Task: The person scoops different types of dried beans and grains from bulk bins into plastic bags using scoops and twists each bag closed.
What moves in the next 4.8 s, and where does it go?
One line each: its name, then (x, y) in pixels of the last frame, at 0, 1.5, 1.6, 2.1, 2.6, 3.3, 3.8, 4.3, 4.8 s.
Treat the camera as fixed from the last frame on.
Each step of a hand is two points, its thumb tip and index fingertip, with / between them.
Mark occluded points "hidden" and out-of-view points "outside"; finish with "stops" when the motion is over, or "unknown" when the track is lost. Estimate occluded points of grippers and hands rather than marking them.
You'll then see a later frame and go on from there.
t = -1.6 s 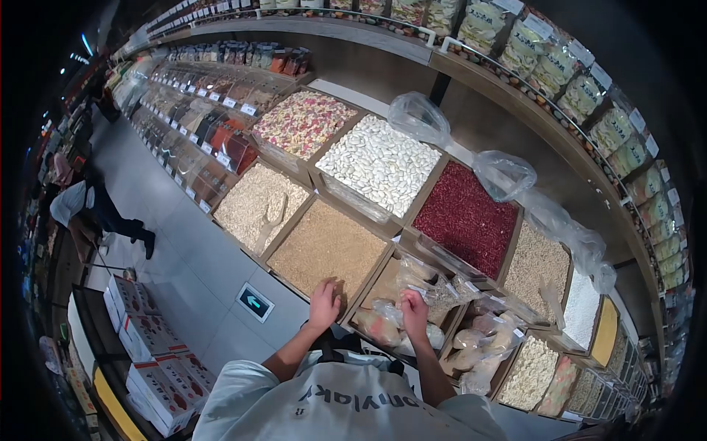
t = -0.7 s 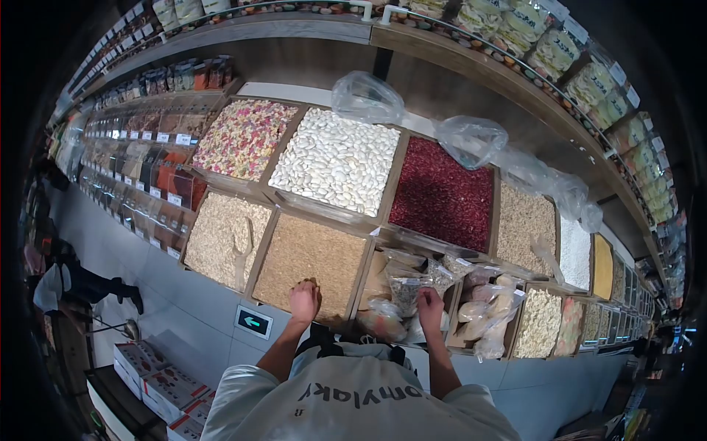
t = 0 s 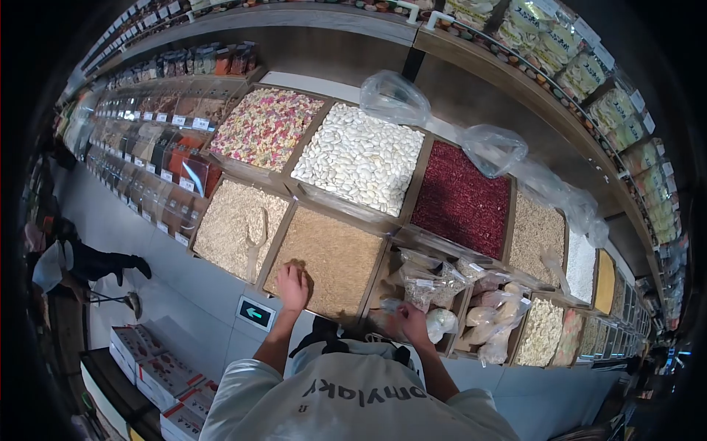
clear plastic bag: (541, 183) (541, 183) (541, 183) (541, 183) (541, 183) (541, 183) (541, 183) (542, 181) (559, 174)
left hand: (306, 276)/(303, 271) (250, 247)/(256, 254) (251, 247)/(256, 253) (253, 254)/(247, 243) (323, 267)/(326, 255) (396, 309)/(399, 302) (353, 312)/(353, 307) (372, 306)/(374, 302) (377, 313)/(379, 310)
right hand: (398, 312)/(401, 308) (384, 312)/(386, 310) (383, 313)/(385, 311) (381, 308)/(382, 304) (449, 324)/(451, 321) (524, 256)/(528, 251) (538, 199)/(539, 195) (538, 196)/(539, 190) (558, 196)/(563, 185)

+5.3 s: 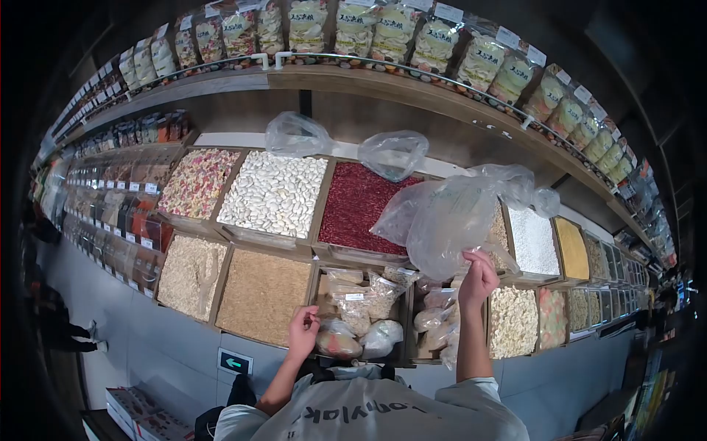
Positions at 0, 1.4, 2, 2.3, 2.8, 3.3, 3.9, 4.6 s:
clear plastic bag: (442, 223) (382, 327) (392, 334) (400, 337) (367, 332) (292, 321) (287, 303) (302, 301)
translucent plastic scoop: (500, 257) (500, 257) (495, 246) (501, 233) (451, 240) (413, 238) (378, 225) (383, 226)
left hand: (317, 317)/(317, 311) (349, 317)/(352, 308) (354, 321)/(357, 316) (363, 322)/(365, 318) (331, 314)/(335, 308) (265, 301)/(268, 296) (267, 275)/(271, 268) (282, 274)/(281, 274)
right hand: (473, 261)/(470, 250) (418, 322)/(420, 305) (509, 248)/(507, 251) (511, 254)/(516, 249) (470, 258)/(473, 256) (428, 239)/(428, 243) (385, 234)/(378, 246) (387, 255)/(378, 264)

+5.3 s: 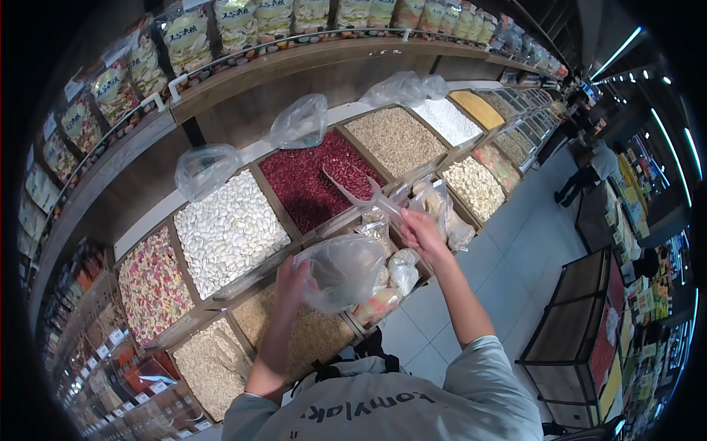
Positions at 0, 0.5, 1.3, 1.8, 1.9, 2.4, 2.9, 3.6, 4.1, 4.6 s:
clear plastic bag: (341, 272) (355, 269) (362, 271) (355, 268) (352, 267) (340, 269) (328, 279) (335, 282) (341, 276) (332, 283)
translucent plastic scoop: (353, 185) (376, 255) (385, 270) (384, 275) (386, 271) (390, 267) (386, 173) (342, 169) (344, 170) (354, 204)
left hand: (306, 260)/(306, 262) (320, 246)/(321, 246) (321, 255)/(331, 256) (315, 255)/(329, 253) (312, 255)/(325, 252) (298, 258)/(309, 252) (294, 272)/(307, 267) (303, 279)/(315, 271) (306, 271)/(321, 265) (301, 273)/(313, 272)
right hand: (405, 210)/(399, 220) (432, 262)/(427, 271) (417, 272)/(427, 286) (397, 283)/(410, 278) (399, 285)/(412, 281) (416, 278)/(425, 272) (417, 177)/(425, 186) (367, 167)/(366, 177) (376, 186)/(372, 194) (409, 220)/(409, 229)

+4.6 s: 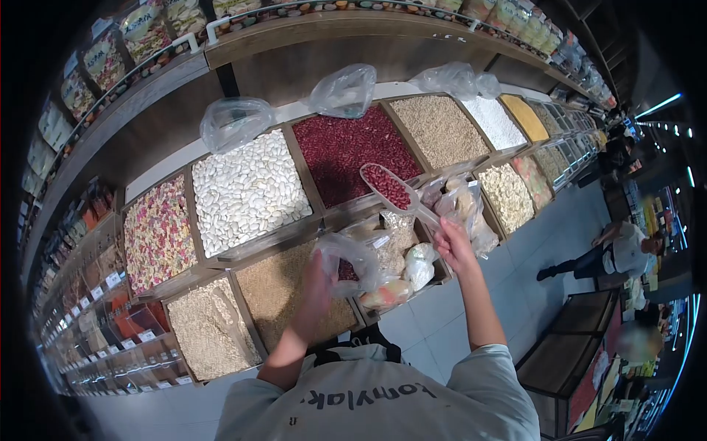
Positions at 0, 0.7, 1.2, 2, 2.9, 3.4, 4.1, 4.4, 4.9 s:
translucent plastic scoop: (391, 190) (365, 277) (359, 271) (385, 159) (355, 159) (368, 206) (356, 276) (361, 275) (407, 169)
right hand: (443, 218)/(440, 227) (413, 282)/(409, 288) (385, 286)/(392, 277) (406, 151)/(415, 162) (384, 185)/(378, 192) (417, 234)/(415, 243) (394, 284)/(396, 284) (389, 288)/(396, 280) (438, 186)/(434, 195)

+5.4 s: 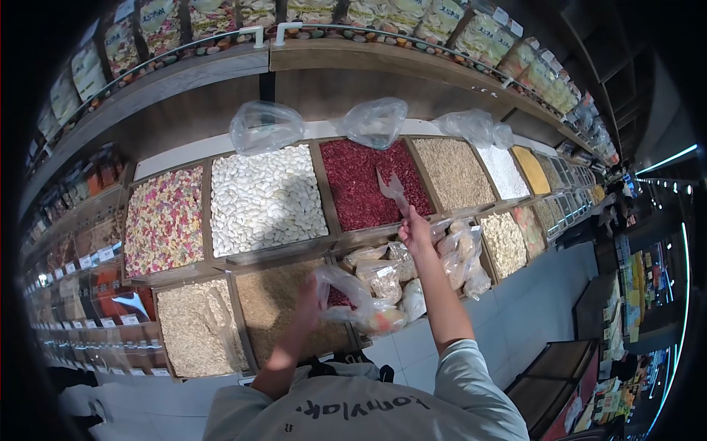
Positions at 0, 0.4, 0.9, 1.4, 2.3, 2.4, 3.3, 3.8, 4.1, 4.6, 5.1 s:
clear plastic bag: (341, 295) (342, 294) (343, 296) (343, 297) (343, 302) (343, 303) (354, 301) (370, 306) (403, 326) (461, 350) (499, 371)
translucent plastic scoop: (392, 189) (397, 205) (373, 301) (372, 304) (392, 185) stops
left hand: (312, 275)/(323, 279) (312, 274)/(323, 275) (312, 277)/(323, 280) (313, 277)/(325, 282) (318, 285)/(326, 287) (315, 285)/(324, 287) (328, 290)/(330, 285) (324, 288)/(323, 283) (356, 288)/(352, 289) (430, 322)/(421, 323) (473, 362)/(466, 354)
right hand: (412, 205)/(406, 214) (422, 245)/(413, 250) (423, 310)/(418, 315) (399, 315)/(400, 312) (391, 223)/(412, 210) (395, 228)/(418, 213) (385, 298)/(382, 294) (409, 310)/(418, 299) (454, 332)/(458, 337) (501, 357)/(501, 366) (528, 378)/(528, 384)

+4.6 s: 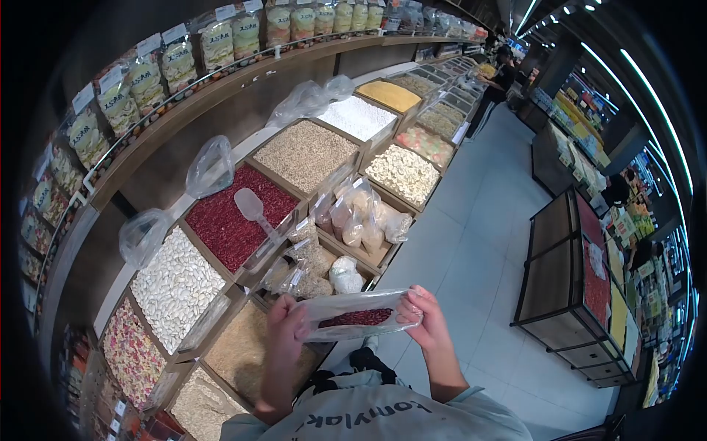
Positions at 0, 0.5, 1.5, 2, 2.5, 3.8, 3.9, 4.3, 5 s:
clear plastic bag: (353, 314) (403, 313) (443, 284) (453, 277) (475, 280) (452, 273) (447, 272) (392, 265) (370, 250)
left hand: (302, 308)/(294, 314) (352, 324)/(336, 322) (383, 256)/(392, 259) (466, 284)/(474, 271) (469, 269)/(471, 275) (428, 295)/(410, 244) (426, 296)/(410, 247) (424, 299)/(420, 283) (407, 263)/(409, 261)
right hand: (410, 293)/(419, 301) (460, 294)/(469, 299) (484, 274)/(495, 282) (470, 275)/(478, 278) (482, 282)/(484, 270) (437, 248)/(426, 251) (428, 246)/(419, 247) (411, 264)/(403, 253) (414, 274)/(413, 244)

